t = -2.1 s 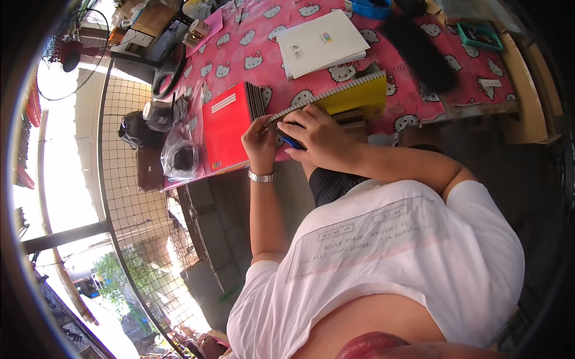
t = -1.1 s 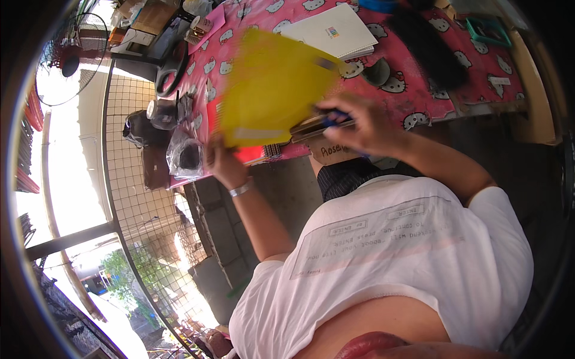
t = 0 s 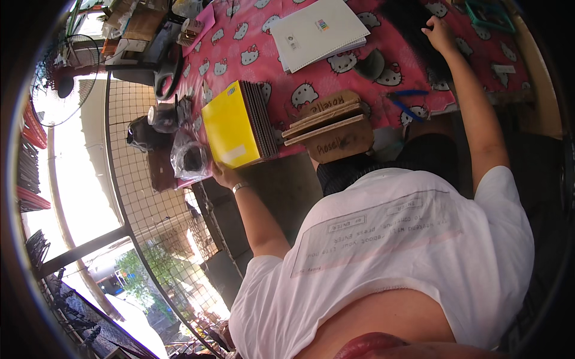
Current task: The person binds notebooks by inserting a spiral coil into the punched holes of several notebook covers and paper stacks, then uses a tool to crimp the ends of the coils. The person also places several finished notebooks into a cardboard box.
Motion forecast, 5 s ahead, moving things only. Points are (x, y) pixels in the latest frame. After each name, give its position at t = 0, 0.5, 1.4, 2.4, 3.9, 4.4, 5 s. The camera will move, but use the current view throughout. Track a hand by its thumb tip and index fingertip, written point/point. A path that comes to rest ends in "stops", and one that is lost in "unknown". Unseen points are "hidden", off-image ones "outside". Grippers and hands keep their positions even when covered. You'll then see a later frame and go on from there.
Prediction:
white notebook: (318, 32) (323, 25) (303, 28) (303, 23) (280, 134) (280, 131) (285, 133)
black spiral coil: hidden hidden hidden (414, 51) (387, 91) (384, 87) (395, 100)
left hand: (216, 162)/(213, 160) (323, 59)/(315, 42) (329, 55)/(329, 41) (282, 16)/outside (359, 105)/(355, 99) (360, 98)/(354, 89) (372, 109)/(371, 98)
right hand: (421, 26)/(426, 19) (412, 22)/(414, 16) (364, 47)/(357, 41) (368, 18)/outside (392, 92)/(375, 88) (389, 97)/(373, 87) (372, 69)/(364, 56)

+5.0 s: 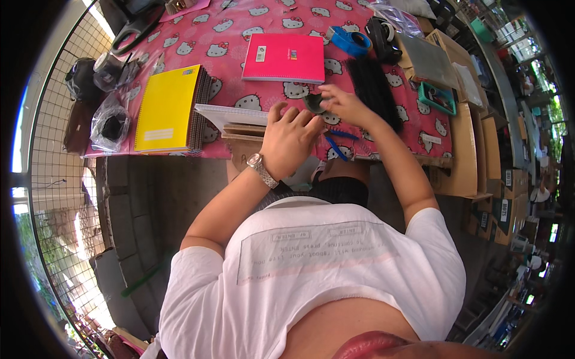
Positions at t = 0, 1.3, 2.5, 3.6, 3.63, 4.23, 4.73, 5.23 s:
white notebook: (246, 118) (243, 113) (267, 120) (278, 125) (277, 125) (278, 121) (280, 114) (292, 111)
blue-handled pliers: (336, 142) (336, 142) (336, 142) (336, 142) (336, 142) (336, 142) (370, 129) (248, 125)
dark green rubber pad: (314, 102) (320, 113) (276, 101) (266, 97) (272, 100) (295, 92) (301, 95) (308, 98)
black spiral coil: (340, 131) (322, 128) (304, 120) (292, 120) (292, 120) (289, 113) (282, 88) (283, 86)
left hand: (316, 133)/(320, 123) (295, 129)/(285, 116) (254, 120)/(235, 108) (240, 120)/(233, 108) (240, 119)/(233, 107) (234, 111)/(228, 103) (239, 96)/(235, 90) (229, 106)/(235, 93)
right hand: (323, 104)/(320, 92) (331, 121)/(319, 111) (289, 113)/(278, 104) (287, 102)/(271, 95) (283, 103)/(268, 96) (301, 105)/(296, 93) (351, 127)/(364, 112) (241, 129)/(244, 111)

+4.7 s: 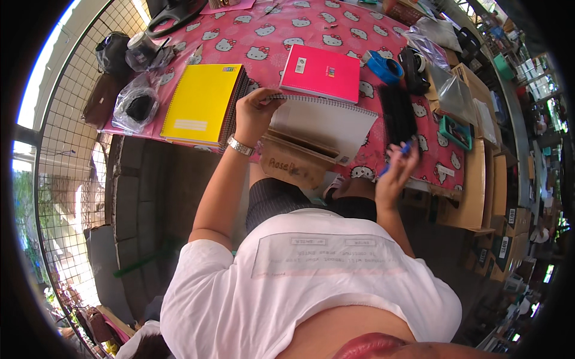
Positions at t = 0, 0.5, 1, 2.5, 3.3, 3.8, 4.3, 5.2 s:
white notebook: (321, 127) (336, 134) (191, 86) (210, 95) (268, 88) stops
pink notebook: (322, 73) (322, 73) (322, 73) (322, 73) (322, 73) (326, 70) (315, 112) (310, 112)
blue-handled pliers: (398, 155) (289, 132) (360, 149) (372, 162) stops
dark green rubber pad: (337, 112) (343, 116) (348, 120) stops
black spiral coil: (323, 102) (327, 105) (194, 97) (235, 102) (259, 86) stops
left hand: (282, 102)/(279, 95) (270, 109)/(279, 98) (143, 83)/(147, 72) (192, 107)/(183, 90) (266, 69)/(267, 56) (312, 87)/(319, 82) (282, 78)/(305, 78) (293, 96)/(312, 90)
right hand: (382, 151)/(395, 138) (283, 134)/(287, 118) (353, 160)/(359, 140) (339, 75)/(341, 70) (402, 90)/(396, 86) (413, 124)/(412, 113) (405, 131)/(401, 115) (336, 141)/(334, 133)

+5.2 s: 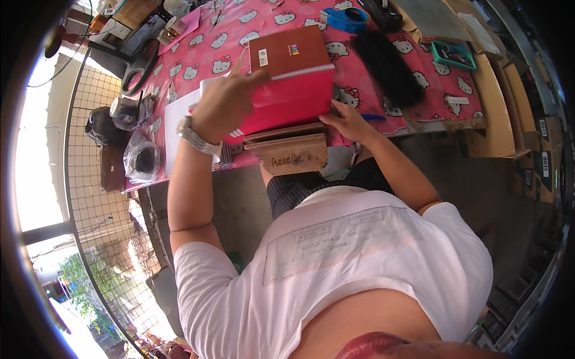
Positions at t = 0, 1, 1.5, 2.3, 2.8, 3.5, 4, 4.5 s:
pink notebook: (279, 103) (261, 126) (260, 127) (260, 128) (264, 129) (286, 121) (289, 124) (289, 125)
dark green rubber pad: (328, 90) (328, 90) (328, 90) (327, 89) (354, 104) (333, 100) (345, 105) (320, 111)
black spiral coil: hidden (346, 104) (346, 110) (353, 115) (368, 124) (355, 110) (356, 116) (348, 119)
left hand: (250, 100)/(265, 84) (310, 118)/(306, 108) (313, 117)/(309, 110) (322, 124)/(323, 110) (318, 126)/(310, 119) (304, 120)/(291, 112) (306, 122)/(293, 115) (307, 125)/(295, 116)
right hand: (322, 117)/(319, 109) (341, 106)/(330, 97) (342, 114)/(334, 106) (333, 99)/(324, 90) (363, 105)/(354, 97) (353, 103)/(345, 104) (371, 106)/(347, 106) (341, 113)/(325, 105)

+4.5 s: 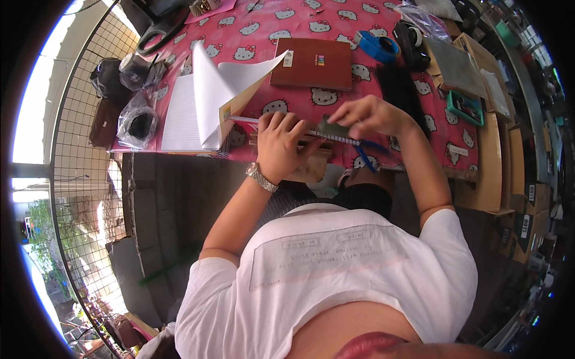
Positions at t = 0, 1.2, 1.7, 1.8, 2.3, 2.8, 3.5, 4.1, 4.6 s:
pink notebook: (301, 134) (298, 135) (295, 138) (292, 137) (294, 139) (293, 138) (289, 136) (316, 131) (312, 133)
blue-handled pliers: (366, 153) (366, 153) (366, 153) (366, 153) (366, 153) (366, 153) (329, 148) (269, 142) (258, 152)
dark green rubber pad: (333, 128) (308, 125) (299, 110) (291, 115) (279, 110) (278, 111) hidden hidden hidden
black spiral coil: (359, 144) (353, 137) (336, 133) (331, 132) (326, 129) (314, 124) (309, 106) stops
left hand: (317, 139)/(309, 126) (286, 132)/(275, 119) (277, 130)/(264, 117) (276, 130)/(264, 117) (275, 130)/(263, 117) (264, 126)/(253, 112) (260, 111)/(260, 100) (261, 115)/(260, 103) (253, 118)/(256, 104)
right hand: (355, 136)/(341, 124) (330, 127)/(317, 118) (323, 113)/(311, 108) (330, 112)/(313, 108) (307, 108)/(296, 105) (303, 104)/(294, 103) (363, 142)/(369, 130) (273, 135)/(276, 112) (255, 139)/(264, 123)

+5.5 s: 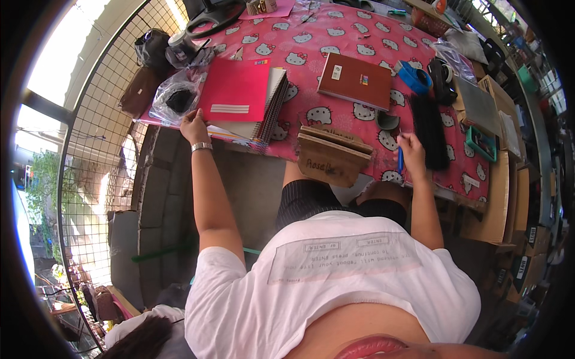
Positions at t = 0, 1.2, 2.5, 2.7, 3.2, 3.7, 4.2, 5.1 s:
brown notebook: (356, 81) (356, 81) (352, 80) (349, 77) (353, 78) (357, 122) (327, 125) (331, 124)
left hand: (199, 107)/(198, 109) (255, 92)/(250, 82) (314, 103)/(310, 98) (356, 94)/(358, 82) (359, 94)/(362, 90) (356, 109)/(368, 104) (367, 138)/(368, 128) (384, 144)/(378, 135)
right hand: (397, 138)/(398, 135) (388, 101)/(391, 100) (376, 91)/(395, 86) (369, 83)/(373, 82) (386, 77)/(383, 75) (364, 143)/(364, 134) (402, 123)/(402, 116) (401, 140)/(401, 135)

